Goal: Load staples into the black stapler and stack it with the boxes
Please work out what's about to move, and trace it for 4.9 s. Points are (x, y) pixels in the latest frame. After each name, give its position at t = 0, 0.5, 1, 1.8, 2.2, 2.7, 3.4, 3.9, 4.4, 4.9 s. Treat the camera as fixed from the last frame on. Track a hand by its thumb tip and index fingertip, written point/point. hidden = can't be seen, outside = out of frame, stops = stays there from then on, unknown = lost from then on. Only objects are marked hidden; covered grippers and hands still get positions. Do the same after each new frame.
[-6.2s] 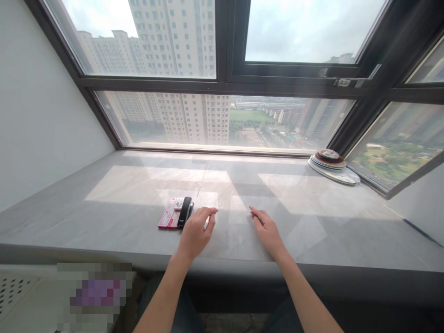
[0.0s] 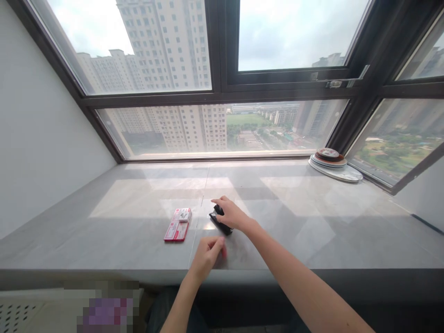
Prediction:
black stapler: (221, 221) (237, 219) (253, 219) (254, 219) (254, 219) (254, 219) (254, 219) (254, 220) (250, 225) (251, 224)
pink staple box: (181, 231) (181, 231) (181, 231) (244, 240) (251, 240) (245, 240) (255, 240) stops
left hand: (224, 237)/(226, 258) (240, 245)/(239, 227) (230, 237)/(228, 224) (245, 246)/(244, 231) (246, 248)/(244, 232) (243, 247)/(243, 229) (244, 237)/(244, 233) (237, 230)/(233, 223) (237, 235)/(234, 228) (237, 234)/(234, 227)
right hand: (217, 216)/(211, 202) (232, 220)/(230, 214) (284, 213)/(276, 210) (259, 237)/(265, 247) (259, 236)/(263, 245) (252, 237)/(251, 239) (266, 245)/(262, 236) (249, 232)/(247, 231) (246, 225)/(247, 225) (251, 226)/(253, 234)

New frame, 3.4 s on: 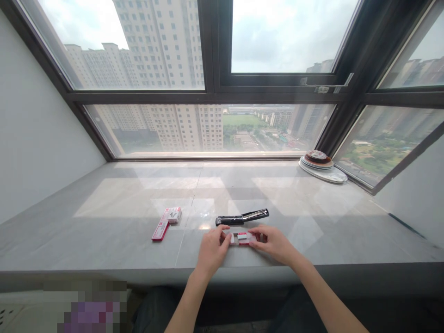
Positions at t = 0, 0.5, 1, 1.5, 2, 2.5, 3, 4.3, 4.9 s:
black stapler: (242, 218) (242, 219) (238, 225) (239, 224) (236, 226) (235, 224) (255, 229) (238, 232) (239, 232)
pink staple box: (242, 239) (241, 241) (241, 241) (241, 241) (241, 241) (241, 241) (223, 233) (231, 246) (231, 246)
pink staple box: (160, 231) (160, 231) (160, 231) (160, 231) (160, 231) (160, 231) (160, 231) (230, 238) (230, 240)
left hand: (231, 236)/(232, 232) (225, 230)/(222, 223) (225, 234)/(223, 228) (225, 234)/(223, 227) (226, 234)/(225, 227) (220, 237)/(224, 223) (223, 244)/(228, 220) (232, 252)/(232, 230) (166, 221)/(168, 208)
right hand: (252, 244)/(250, 235) (237, 232)/(235, 230) (234, 224)/(235, 225) (239, 226)/(240, 233) (241, 221)/(242, 217) (238, 224)/(237, 221) (256, 223)/(250, 222) (239, 228)/(238, 226) (241, 229)/(240, 230)

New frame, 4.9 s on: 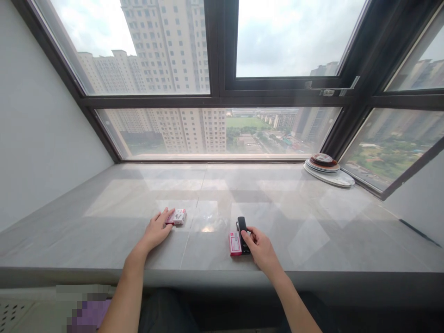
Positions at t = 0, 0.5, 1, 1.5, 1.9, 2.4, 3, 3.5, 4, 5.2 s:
black stapler: (243, 235) (242, 234) (243, 234) (244, 235) (251, 232) (305, 215) stops
small white patterned box: (180, 216) (180, 216) (180, 216) (222, 223) (240, 222) (294, 207) stops
pink staple box: (235, 249) (235, 249) (235, 249) (236, 249) (244, 247) (302, 227) stops
pink staple box: (234, 241) (234, 241) (234, 241) (235, 244) (244, 241) (302, 223) stops
pink staple box: (170, 218) (219, 240) (235, 239) (234, 238) (243, 236) (301, 219) stops
left hand: (171, 223)/(174, 210) (219, 252)/(219, 232) (202, 222)/(198, 210) (221, 218)/(221, 218) (241, 220)/(240, 220) (299, 205)/(289, 204) (235, 234)/(232, 217) stops
right hand: (245, 232)/(244, 233) (245, 232)/(243, 232) (248, 239)/(251, 228) (239, 256)/(240, 234) (250, 252)/(247, 233) (306, 232)/(302, 225) (257, 239)/(255, 222) (252, 236)/(252, 220) unknown

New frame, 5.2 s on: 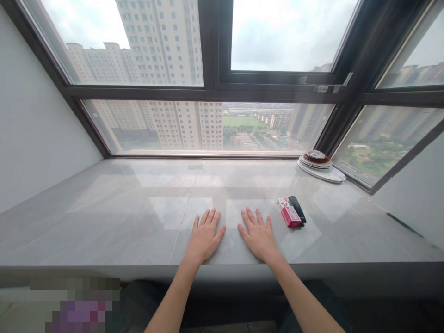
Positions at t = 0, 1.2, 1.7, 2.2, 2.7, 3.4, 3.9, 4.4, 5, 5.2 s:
black stapler: (298, 210) (298, 210) (298, 210) (298, 211) (236, 217) (249, 219) (249, 221) (245, 221) (240, 223) (243, 224)
small white patterned box: (284, 203) (284, 203) (284, 203) (284, 203) (228, 207) (220, 206) stops
pink staple box: (291, 221) (291, 221) (291, 221) (291, 221) (291, 221) (291, 221) (212, 226) (227, 237) (230, 242) (230, 242)
pink staple box: (291, 214) (291, 214) (291, 214) (291, 214) (226, 219) (187, 209) stops
left hand: (223, 228)/(222, 213) (225, 232)/(222, 214) (225, 234)/(221, 216) (224, 233)/(222, 217) (229, 223)/(220, 212) (190, 211)/(184, 205) (204, 226)/(204, 219) (227, 243)/(223, 230) (225, 248)/(226, 232) (224, 249)/(225, 237)

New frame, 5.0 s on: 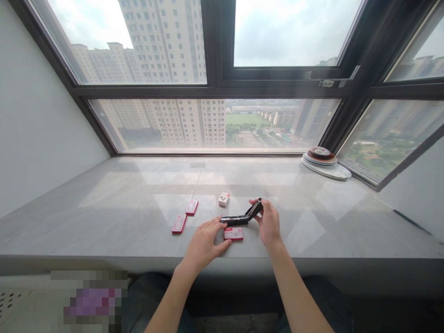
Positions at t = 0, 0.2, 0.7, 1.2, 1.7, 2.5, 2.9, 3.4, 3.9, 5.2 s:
black stapler: (243, 217) (246, 219) (247, 219) (247, 219) (247, 219) (248, 220) (236, 218) (234, 218) (237, 218) (181, 211)
small white patterned box: (224, 200) (224, 200) (224, 200) (224, 200) (224, 200) (224, 200) (224, 200) (224, 200) (224, 200) (177, 199)
pink staple box: (234, 234) (234, 234) (240, 233) (228, 233) (227, 234) (239, 232) (239, 232) (240, 235) (190, 219) hidden
pink staple box: (191, 207) (191, 207) (191, 207) (191, 207) (191, 207) (191, 207) (191, 207) (191, 207) (192, 206) (171, 202)
left hand: (228, 241)/(229, 226) (228, 241)/(229, 230) (226, 240)/(226, 231) (225, 240)/(227, 228) (223, 239)/(227, 229) (232, 233)/(232, 228) (233, 232)/(232, 230) (241, 239)/(238, 235) (195, 222)/(191, 217) (175, 214)/(178, 205)
right hand: (262, 202)/(255, 203) (274, 212)/(268, 218) (250, 227)/(253, 233) (226, 217)/(226, 219) (227, 233)/(228, 236) (263, 225)/(265, 225) (237, 212)/(242, 211) (232, 219)/(235, 216) (234, 217)/(238, 215) (180, 209)/(181, 209)

